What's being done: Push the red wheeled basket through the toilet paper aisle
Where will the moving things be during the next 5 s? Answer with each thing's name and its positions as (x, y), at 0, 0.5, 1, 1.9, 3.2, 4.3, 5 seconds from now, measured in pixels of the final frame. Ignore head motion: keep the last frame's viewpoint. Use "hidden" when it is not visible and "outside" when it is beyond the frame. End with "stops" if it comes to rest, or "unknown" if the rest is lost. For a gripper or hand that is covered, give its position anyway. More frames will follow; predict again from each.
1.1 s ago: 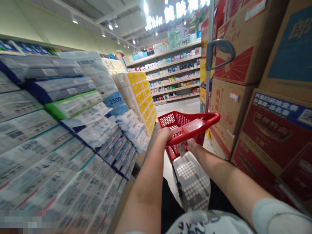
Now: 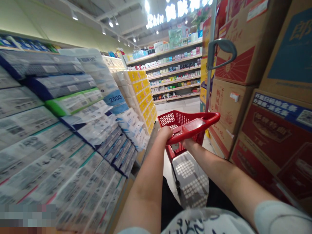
patterned white cleaning cloth: hidden hidden (181, 147) (188, 118) (175, 128) (174, 134) (175, 129)

